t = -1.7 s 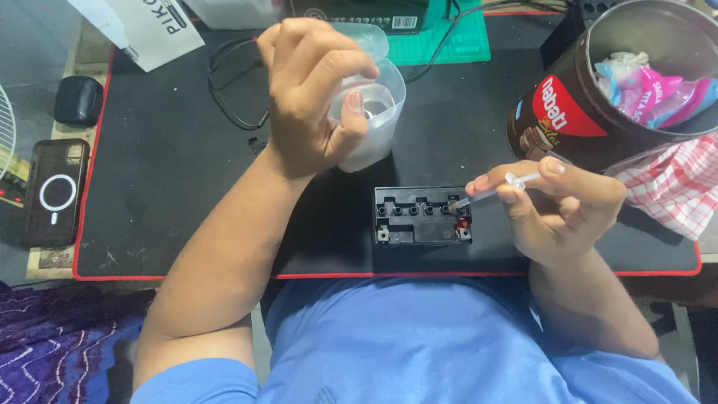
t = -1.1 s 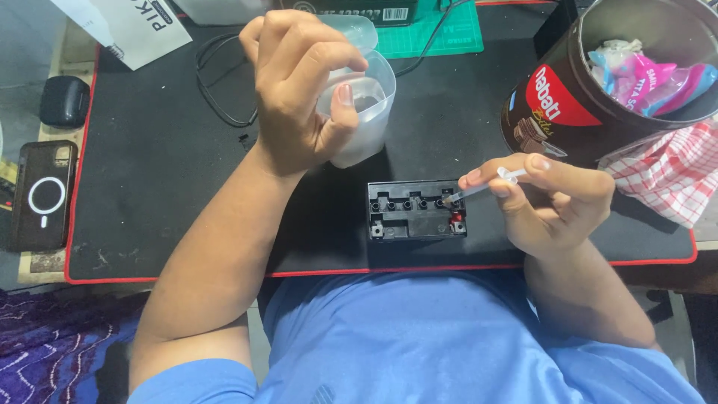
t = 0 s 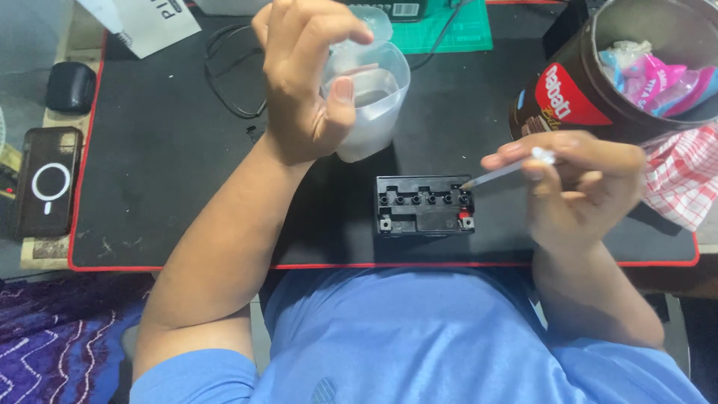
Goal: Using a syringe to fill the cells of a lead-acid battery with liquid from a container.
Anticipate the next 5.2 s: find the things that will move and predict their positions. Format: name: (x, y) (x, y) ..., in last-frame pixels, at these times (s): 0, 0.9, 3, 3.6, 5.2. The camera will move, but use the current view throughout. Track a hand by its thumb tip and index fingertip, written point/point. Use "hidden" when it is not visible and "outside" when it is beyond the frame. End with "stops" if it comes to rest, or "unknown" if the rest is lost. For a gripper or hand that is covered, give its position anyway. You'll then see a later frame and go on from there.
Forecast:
small clear plastic syringe: (507, 171) (365, 16) (368, 33) stops
left hand: (343, 75)/(364, 42) (369, 41)/(352, 7) (367, 43)/(358, 19) (369, 40)/(344, 19) (319, 20)/(342, 11)
right hand: (536, 160)/(568, 150) (361, 4)/outside unknown

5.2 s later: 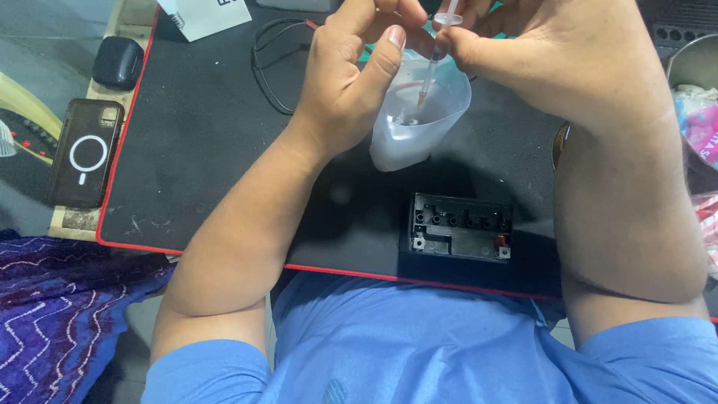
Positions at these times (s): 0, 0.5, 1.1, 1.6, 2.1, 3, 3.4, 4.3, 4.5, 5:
small clear plastic syringe: (436, 53) (517, 81) (619, 117) (576, 206) (567, 208) (558, 215) (553, 215) stops
left hand: (399, 33)/(420, 25) (373, 25)/(412, 15) (399, 52)/(428, 48) (397, 50)/(422, 53) (398, 51)/(421, 58) (397, 54)/(421, 62) (397, 51)/(421, 60) stops

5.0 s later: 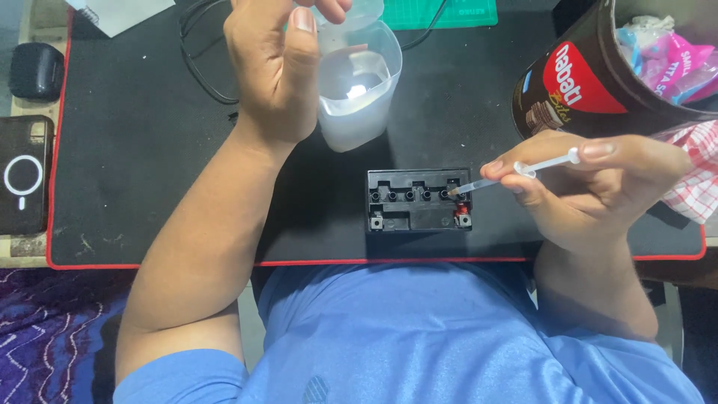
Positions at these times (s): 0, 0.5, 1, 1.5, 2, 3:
small clear plastic syringe: (499, 178) (495, 181) (493, 184) (495, 183) (456, 136) (344, 3)
left hand: (300, 15)/(340, 25) (296, 6)/(337, 25) (275, 35)/(336, 27) (280, 49)/(323, 21) (263, 17)/outside (346, 17)/outside
right hand: (508, 175)/(594, 159) (513, 178)/(567, 165) (507, 183)/(548, 178) (520, 177)/(543, 174) unknown

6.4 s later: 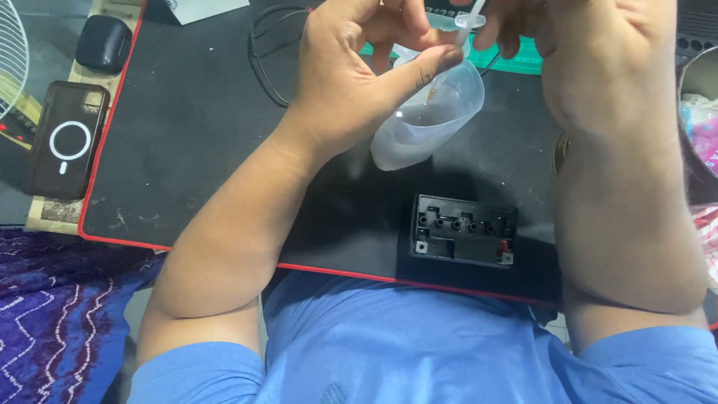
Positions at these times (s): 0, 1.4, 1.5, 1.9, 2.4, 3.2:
small clear plastic syringe: (455, 47) (477, 44) (483, 47) (479, 66) (479, 58) (644, 190)
left hand: (458, 60)/(426, 39) (389, 28)/(399, 20) (403, 36)/(416, 23) (453, 83)/(459, 76) (460, 75)/(459, 57) (420, 54)/(435, 41)
right hand: outside/(550, 43) outside/(486, 18) outside/(497, 17) outside/(491, 39) outside/(500, 13) outside

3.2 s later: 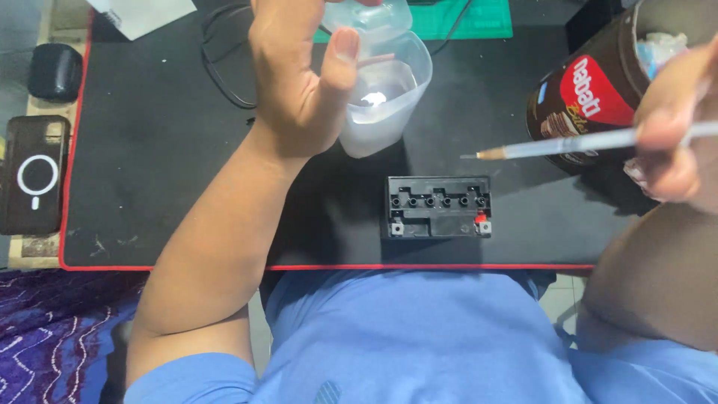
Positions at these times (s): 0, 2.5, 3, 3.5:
small clear plastic syringe: (606, 140) (543, 201) (544, 195) (622, 162)
right hand: outside/(712, 67) (608, 202)/(615, 177) (612, 194)/(617, 171) (713, 172)/outside

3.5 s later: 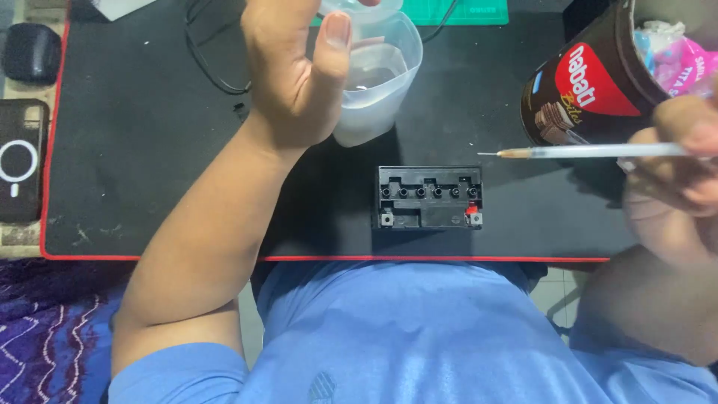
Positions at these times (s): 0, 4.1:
small clear plastic syringe: (617, 150) (370, 11)

